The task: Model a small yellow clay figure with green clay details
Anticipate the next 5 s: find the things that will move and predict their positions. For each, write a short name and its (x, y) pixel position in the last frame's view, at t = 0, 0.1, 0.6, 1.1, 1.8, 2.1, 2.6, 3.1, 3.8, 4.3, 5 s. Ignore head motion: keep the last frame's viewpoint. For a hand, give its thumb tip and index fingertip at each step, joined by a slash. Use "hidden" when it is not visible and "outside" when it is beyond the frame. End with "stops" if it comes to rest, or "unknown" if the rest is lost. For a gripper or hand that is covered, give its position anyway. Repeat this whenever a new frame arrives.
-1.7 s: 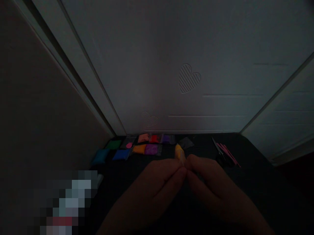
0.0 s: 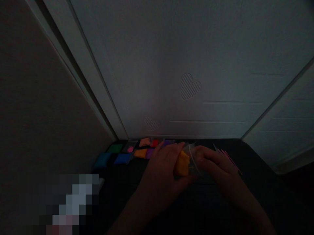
bag of yellow clay: (185, 163) (184, 164) (182, 161) (185, 165) (182, 171) (178, 181) (186, 176) (182, 178) (185, 185) (181, 162) (181, 163)
left hand: (193, 178)/(186, 146) (194, 177)/(186, 148) (187, 168)/(184, 150) (197, 172)/(187, 146) (197, 184)/(196, 164) (177, 153)/(199, 165) (193, 170)/(207, 184) (204, 189)/(197, 189) (198, 184)/(190, 185) (188, 165)/(184, 157) (184, 160)/(189, 163)
right hand: (198, 158)/(196, 169) (198, 157)/(197, 168) (199, 165)/(197, 158) (194, 162)/(192, 163) (213, 183)/(197, 171) (202, 175)/(195, 156) (200, 173)/(197, 175) (198, 183)/(193, 180) (204, 185)/(191, 185) (190, 188)/(187, 177) (201, 158)/(200, 161)

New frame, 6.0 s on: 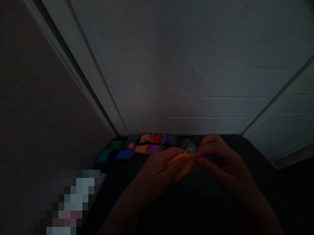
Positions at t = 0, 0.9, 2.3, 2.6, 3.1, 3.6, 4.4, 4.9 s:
bag of yellow clay: (184, 164) (183, 174) (178, 169) (177, 171) (176, 170) (152, 149) stops
small yellow clay piece: hidden hidden (212, 158) (199, 165) (216, 153) (232, 142) (204, 147) (210, 141)
left hand: (187, 160)/(191, 163) (185, 163)/(188, 171) (180, 156)/(183, 163) (179, 159)/(182, 165) (179, 158)/(182, 164) (153, 141)/(157, 145) stops
right hand: (199, 160)/(196, 159) (198, 174)/(189, 163) (218, 158)/(214, 149) (202, 169)/(193, 158) (193, 171)/(183, 160) (232, 138)/(231, 136) (205, 151)/(211, 148) (213, 142)/(214, 144)

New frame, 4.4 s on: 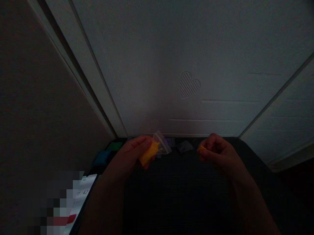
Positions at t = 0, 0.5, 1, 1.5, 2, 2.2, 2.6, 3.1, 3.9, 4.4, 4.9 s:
bag of yellow clay: (153, 149) (152, 149) (148, 147) (144, 145) (144, 143) (153, 143) (176, 161) stops
small yellow clay piece: (201, 149) (207, 143) (213, 137) (220, 131) (214, 134) (212, 135) hidden hidden hidden hidden hidden
left hand: (151, 142)/(156, 145) (151, 142)/(155, 146) (146, 139)/(150, 143) (143, 137)/(149, 143) (138, 136)/(145, 138) (156, 146)/(156, 139) (179, 164)/(177, 158) (154, 178)/(156, 176) (156, 181)/(158, 181) (146, 182)/(147, 181) (155, 181)/(157, 181)
right hand: (202, 153)/(208, 150) (210, 144)/(211, 146) (222, 132)/(218, 127) (221, 134)/(218, 126) (207, 139)/(204, 135) (214, 135)/(210, 128) (195, 156)/(192, 155) (195, 159)/(192, 158) stops

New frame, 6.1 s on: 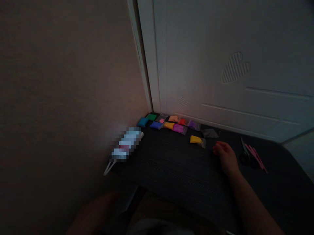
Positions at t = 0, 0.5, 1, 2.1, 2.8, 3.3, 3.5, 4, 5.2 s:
small yellow clay piece: hidden hidden hidden hidden (246, 117) (245, 121) (246, 125) (248, 125) (221, 117)
right hand: (217, 145)/(217, 143) (220, 142)/(217, 148) (222, 141)/(217, 147) (224, 133)/(223, 130) (249, 118)/(244, 115) (237, 126)/(251, 118) (237, 129)/(254, 112) (245, 129)/(258, 110) (249, 123)/(255, 112)

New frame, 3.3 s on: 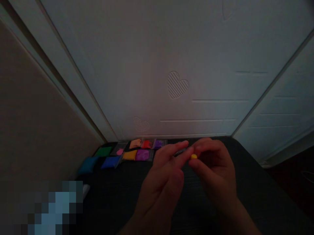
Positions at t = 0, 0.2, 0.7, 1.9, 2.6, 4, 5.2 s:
small yellow clay piece: (194, 157) (195, 164) (197, 166) (170, 154) (168, 152) hidden (164, 155)
left hand: (179, 170)/(193, 153) (182, 172)/(196, 157) (175, 172)/(194, 164) (173, 159)/(170, 150) (174, 155)/(170, 149) unknown
right hand: (189, 164)/(198, 152) (188, 171)/(199, 144) (195, 175)/(202, 140) (199, 157)/(200, 140) (199, 154)/(198, 140) (200, 150)/(196, 142) (193, 152)/(190, 144)

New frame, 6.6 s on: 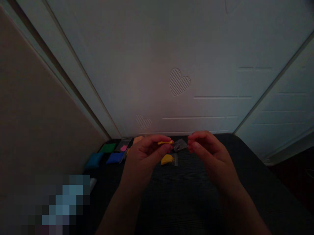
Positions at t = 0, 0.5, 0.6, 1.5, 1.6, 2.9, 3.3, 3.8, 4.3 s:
small yellow clay piece: (165, 142) (178, 150) (178, 150) (172, 149) (172, 149) (167, 138) (173, 142) (161, 134) (146, 132)
tiny yellow clay piece: hidden hidden hidden hidden hidden (213, 131) (224, 128) (193, 135) (178, 174)
left hand: (169, 146)/(169, 140) (174, 145)/(178, 154) (173, 145)/(179, 154) (178, 150)/(179, 149) (177, 150)/(178, 150) (170, 140)/(168, 132) (178, 144)/(177, 138) (163, 135)/(165, 135) (147, 133)/(151, 132)
right hand: (193, 146)/(191, 140) (181, 156)/(177, 145) (181, 156)/(178, 147) (181, 155)/(175, 147) (181, 154)/(176, 149) (214, 134)/(210, 124) (225, 131)/(223, 122) (196, 135)/(191, 132) (182, 176)/(179, 172)

